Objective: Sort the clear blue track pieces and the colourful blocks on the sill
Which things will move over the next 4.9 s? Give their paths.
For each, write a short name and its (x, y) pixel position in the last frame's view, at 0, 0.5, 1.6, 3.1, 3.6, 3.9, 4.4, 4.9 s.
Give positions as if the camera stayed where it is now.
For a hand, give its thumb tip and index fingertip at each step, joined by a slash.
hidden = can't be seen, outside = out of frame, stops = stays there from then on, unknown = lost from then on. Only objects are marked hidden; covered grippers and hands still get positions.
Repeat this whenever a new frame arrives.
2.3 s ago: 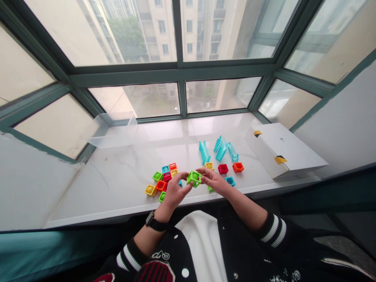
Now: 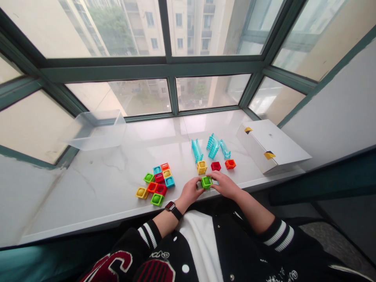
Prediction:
green cube block: (157, 200) (157, 200) (157, 200) (161, 199) (160, 199) (159, 198) (154, 189) (153, 177)
left hand: (204, 189)/(203, 181) (204, 190)/(204, 181) (204, 190)/(202, 176) (164, 201)/(162, 192) (162, 199)/(164, 193) (158, 195)/(162, 192) (149, 182)/(158, 180) (156, 177)/(155, 172)
right hand: (212, 186)/(205, 177) (212, 186)/(205, 177) (212, 185)/(205, 177) (206, 178)/(201, 176) (205, 178)/(201, 178) (208, 176)/(204, 176) stops

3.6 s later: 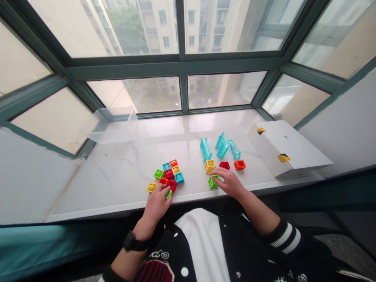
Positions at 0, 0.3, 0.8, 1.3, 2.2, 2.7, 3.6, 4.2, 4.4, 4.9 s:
green cube block: (168, 193) (167, 193) (163, 184) (162, 172) (170, 172) (174, 172) stops
blue cube block: (179, 178) (179, 178) (179, 178) (179, 178) (181, 179) (185, 181) (196, 172) (198, 171) (198, 171) (218, 170)
left hand: (170, 194)/(172, 188) (167, 190)/(170, 187) (159, 177)/(167, 176) (165, 172)/(165, 167) (175, 175)/(163, 161) (178, 176)/(168, 161) (178, 174)/(171, 161) unknown
right hand: (213, 177)/(209, 177) (216, 175)/(212, 175) (219, 174)/(215, 174) (217, 175)/(213, 175) (186, 186)/(184, 182) (190, 182)/(189, 183) (204, 174)/(204, 174) (202, 179)/(201, 166) (200, 182)/(199, 163) (214, 177)/(216, 160)

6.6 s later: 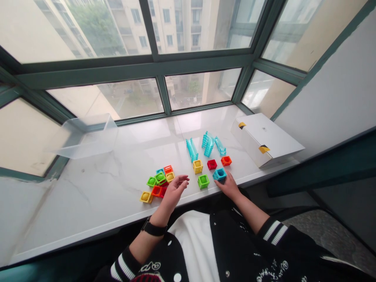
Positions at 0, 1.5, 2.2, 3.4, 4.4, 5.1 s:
yellow cube block: (146, 197) (146, 197) (149, 197) (179, 180) (203, 158) (198, 161)
left hand: (188, 181)/(188, 178) (144, 188)/(142, 183) (152, 199)/(155, 192) (174, 180)/(174, 171) (198, 170)/(193, 159) (197, 171)/(195, 164)
right hand: (216, 180)/(220, 171) (219, 181)/(224, 167) (234, 169)/(236, 157) (196, 186)/(190, 177) (207, 161)/(201, 153) (202, 164)/(196, 156)

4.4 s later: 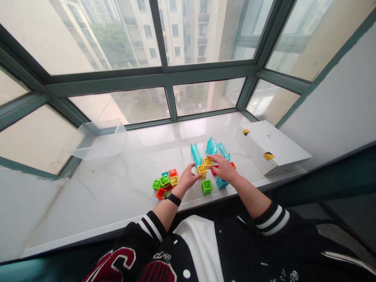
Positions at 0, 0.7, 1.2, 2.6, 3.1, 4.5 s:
left hand: (202, 175)/(197, 164) (201, 175)/(199, 168) (201, 175)/(199, 168) (171, 173)/(170, 166) (153, 193)/(151, 187) (172, 200)/(176, 194)
right hand: (211, 166)/(206, 157) (206, 168)/(200, 161) (206, 169)/(199, 162) (206, 170)/(199, 162) (206, 169)/(202, 159) (212, 175)/(207, 172)

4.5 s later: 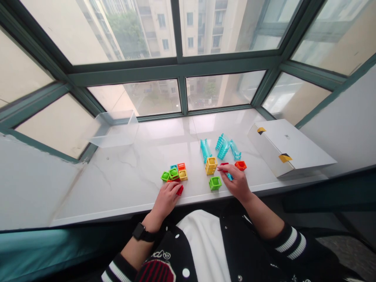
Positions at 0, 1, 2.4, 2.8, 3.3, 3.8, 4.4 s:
red cube block: (180, 190) (181, 189) (225, 164) (240, 160) (234, 161) (227, 162) (227, 163)
left hand: (179, 193)/(184, 187) (180, 193)/(182, 185) (188, 179)/(192, 176) (181, 182)/(183, 180) (186, 186)/(187, 184) stops
right hand: (223, 172)/(218, 169) (225, 171)/(221, 168) (226, 170)/(226, 158) (240, 166)/(241, 156) (237, 167)/(231, 157) (230, 167)/(224, 160) (231, 167)/(223, 160)

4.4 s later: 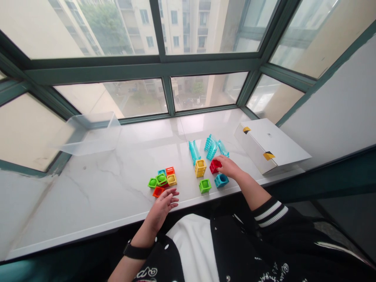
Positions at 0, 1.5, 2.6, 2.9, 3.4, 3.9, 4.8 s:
green cube block: (162, 179) (162, 179) (162, 179) (162, 179) (162, 179) (164, 182) (171, 198)
left hand: (173, 193)/(175, 190) (178, 203)/(181, 196) (155, 200)/(160, 192) (150, 192)/(145, 185) (163, 186)/(159, 174) (163, 187)/(162, 178) (169, 203)/(171, 193)
right hand: (220, 168)/(212, 161) (215, 171)/(208, 168) (219, 169)/(208, 160) (220, 164)/(215, 156) (224, 171)/(219, 166) (189, 190)/(183, 186) (183, 191)/(178, 187)

